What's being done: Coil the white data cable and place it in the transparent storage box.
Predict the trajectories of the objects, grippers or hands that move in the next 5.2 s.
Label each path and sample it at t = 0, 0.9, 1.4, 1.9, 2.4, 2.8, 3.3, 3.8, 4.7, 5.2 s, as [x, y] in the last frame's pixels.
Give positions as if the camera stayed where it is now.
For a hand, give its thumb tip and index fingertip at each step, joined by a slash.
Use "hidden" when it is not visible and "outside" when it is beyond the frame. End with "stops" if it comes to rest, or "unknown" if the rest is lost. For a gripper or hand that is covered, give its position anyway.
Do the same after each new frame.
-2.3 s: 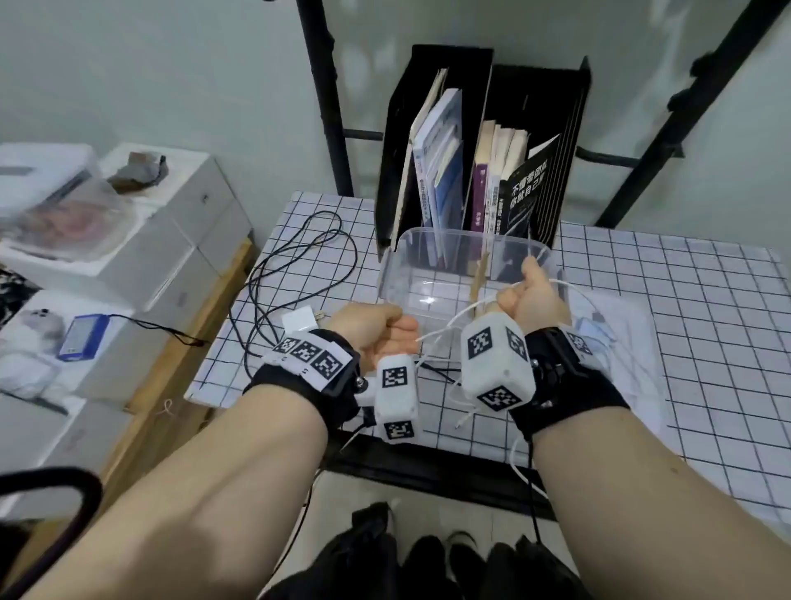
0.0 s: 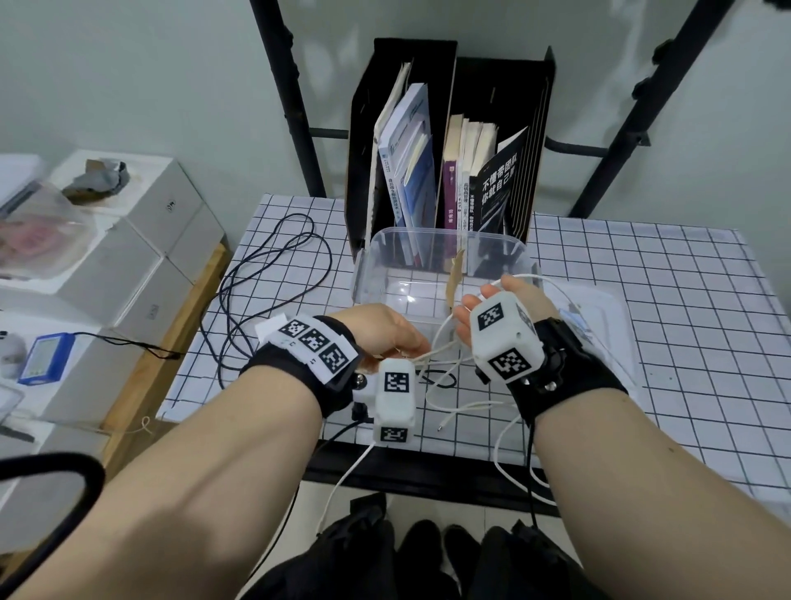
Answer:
white data cable: [445, 340] [462, 224] [484, 211] [466, 177] [478, 189] [518, 106] [575, 207] [568, 198] [510, 191] [508, 195]
left hand: [422, 348]/[429, 359] [459, 176]/[484, 169] [482, 167]/[501, 162] [478, 107]/[496, 92] [427, 47]/[434, 33] [508, 170]/[506, 183] [541, 220]/[565, 233] [551, 167]/[548, 183] [484, 93]/[507, 118] [509, 108]/[509, 129]
right hand: [492, 276]/[486, 292] [483, 209]/[455, 221] [509, 151]/[499, 155] [516, 130]/[491, 150] [534, 125]/[506, 157] outside [689, 26]/outside [555, 157]/[524, 175] [576, 113]/[554, 156] [555, 110]/[505, 150]

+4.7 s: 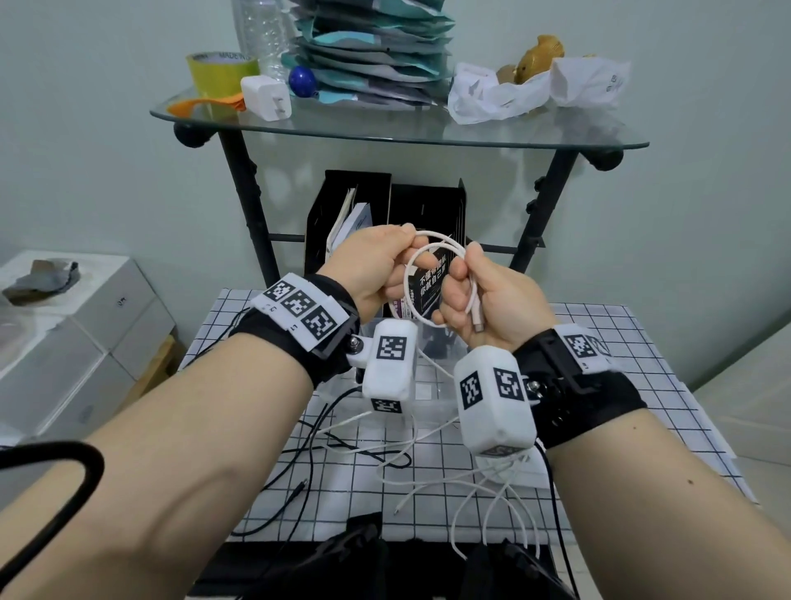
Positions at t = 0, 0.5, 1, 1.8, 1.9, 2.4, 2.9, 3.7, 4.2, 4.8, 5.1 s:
white data cable: [433, 297] [430, 301] [439, 299] [488, 306] [485, 295] [439, 319] [426, 337] [498, 283] [494, 303] [445, 336] [469, 284]
left hand: [407, 228]/[425, 246] [425, 239]/[426, 254] [429, 243]/[448, 263] [473, 324]/[491, 329] [474, 305]/[489, 316] [449, 265]/[456, 278] [441, 262]/[441, 280] [438, 337]/[447, 340] [481, 310]/[494, 311] [457, 268]/[451, 280] [436, 274]/[447, 296]
right hand: [470, 244]/[458, 275] [453, 246]/[422, 273] [495, 228]/[475, 248] [512, 232]/[493, 224] [479, 254]/[461, 264] [460, 256]/[457, 297] [450, 277]/[447, 297] [585, 234]/[583, 240] [518, 243]/[492, 247] [461, 268]/[465, 300] [524, 227]/[520, 252]

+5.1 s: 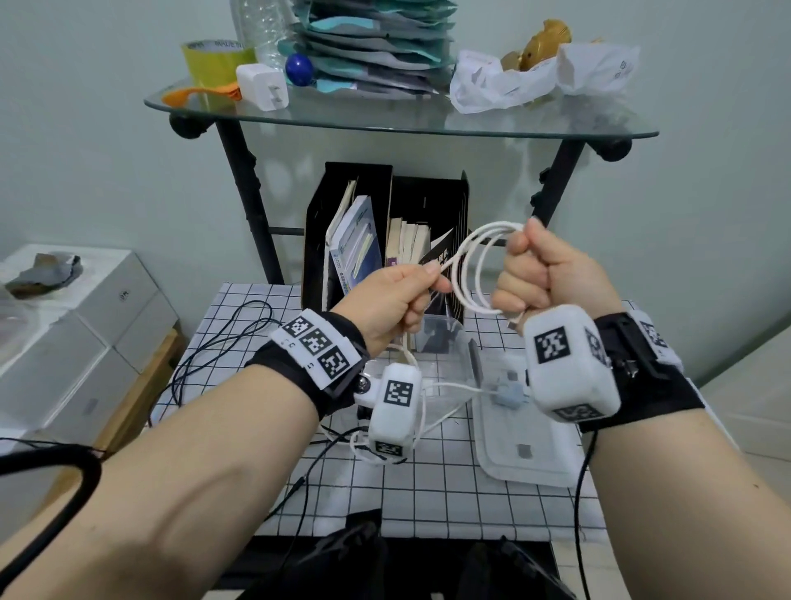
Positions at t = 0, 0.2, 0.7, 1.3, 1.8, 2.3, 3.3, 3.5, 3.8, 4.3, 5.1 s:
white data cable: [470, 278] [497, 256] [488, 252] [486, 241] [467, 313] [424, 360] [431, 319] [431, 315] [454, 275] [485, 243] [470, 275]
left hand: [436, 268]/[447, 290] [435, 289]/[449, 305] [433, 353]/[452, 345] [457, 343]/[471, 360] [463, 335]/[479, 343] [446, 335]/[452, 339] [351, 319]/[358, 325] [329, 334]/[336, 340] [313, 353]/[315, 359] [288, 362]/[296, 371] [420, 277]/[444, 301]
right hand: [527, 220]/[523, 246] [568, 206]/[561, 228] [564, 184]/[555, 210] [558, 188]/[543, 195] [469, 254]/[453, 244] [423, 299]/[452, 337] [477, 298]/[484, 305] [494, 285]/[500, 293] [543, 233]/[544, 241] [585, 190]/[580, 201] [489, 240]/[488, 257]

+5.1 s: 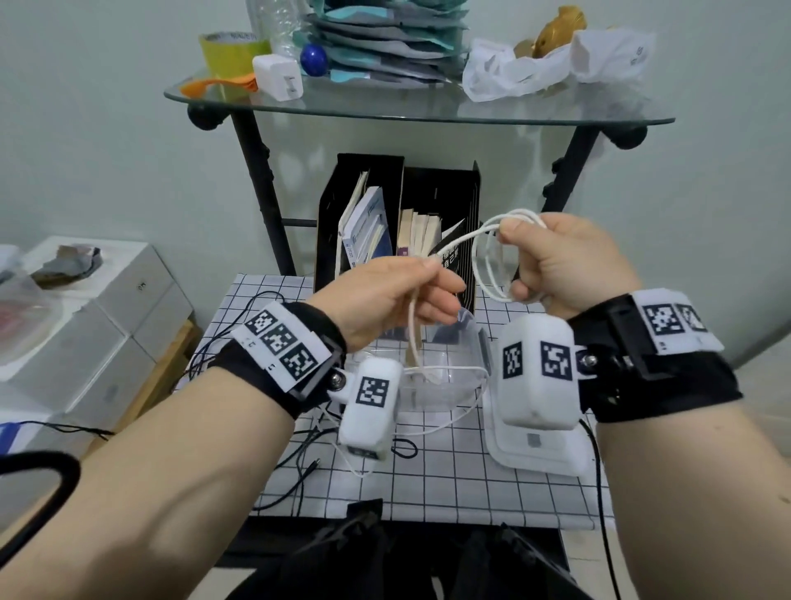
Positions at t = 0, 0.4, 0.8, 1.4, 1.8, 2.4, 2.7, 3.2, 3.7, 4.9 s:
white data cable: [482, 260] [451, 289] [446, 274] [479, 238] [524, 253] [464, 307] [440, 313] [443, 284] [445, 271] [493, 261]
left hand: [433, 262]/[456, 287] [432, 248]/[452, 264] [430, 232]/[451, 277] [436, 270]/[457, 292] [464, 318]/[479, 330] [473, 306]/[459, 314] [453, 279]/[450, 274] [432, 253]/[444, 282] [423, 217]/[438, 268] [474, 314]/[484, 317]
right hand: [502, 225]/[500, 242] [477, 241]/[478, 263] [488, 220]/[485, 255] [539, 202]/[534, 224] [552, 207]/[536, 212] [458, 260]/[456, 295] [440, 247]/[448, 311] [480, 223]/[486, 270] [485, 218]/[478, 255] [487, 242]/[478, 263]

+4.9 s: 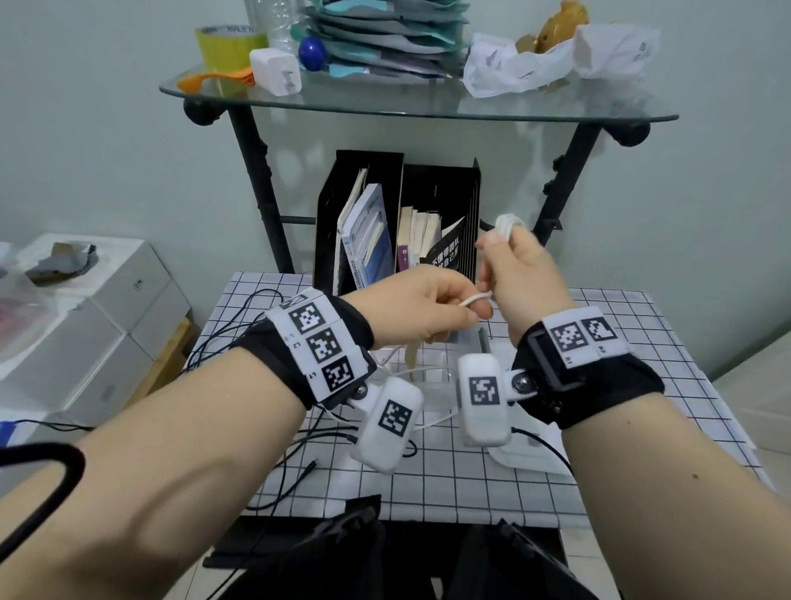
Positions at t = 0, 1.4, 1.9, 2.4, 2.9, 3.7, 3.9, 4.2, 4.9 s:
white data cable: [494, 260] [494, 240] [530, 249] [463, 281] [443, 301] [525, 231] [545, 234] [550, 238] [448, 295]
left hand: [475, 314]/[485, 317] [435, 296]/[454, 286] [458, 334]/[480, 325] [459, 289]/[470, 298] [439, 251]/[446, 263] [435, 303]/[437, 313] [435, 313]/[434, 321] [436, 326]/[457, 321] [450, 293]/[446, 285]
right hand: [488, 241]/[479, 262] [556, 209]/[545, 230] [562, 205]/[533, 213] [464, 237]/[464, 300] [466, 240]/[469, 291] [591, 207]/[575, 219] [587, 210]/[577, 208] [567, 204]/[556, 195] [435, 278]/[448, 322]

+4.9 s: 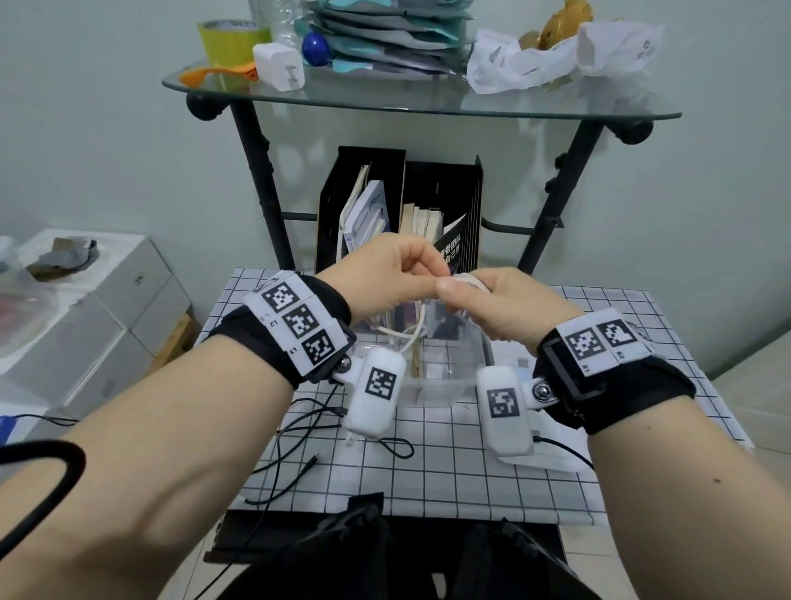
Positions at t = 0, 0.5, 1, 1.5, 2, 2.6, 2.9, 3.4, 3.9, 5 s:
white data cable: [451, 291] [463, 289] [493, 233] [515, 235] [495, 224] [457, 281] [441, 298] [487, 238] [524, 239] [468, 279]
left hand: [452, 289]/[449, 281] [415, 296]/[425, 287] [411, 304]/[420, 306] [443, 351]/[454, 341] [460, 315]/[475, 315] [449, 268]/[450, 268] [440, 251]/[453, 261] [432, 282]/[453, 278] [461, 316]/[479, 308] [461, 280]/[456, 298]
right hand: [438, 273]/[450, 318] [489, 230]/[483, 279] [564, 177]/[537, 216] [548, 196]/[528, 194] [466, 235]/[468, 232] [435, 272]/[449, 324] [463, 246]/[469, 289] [554, 192]/[528, 225] [536, 206]/[516, 212] [456, 249]/[444, 281]

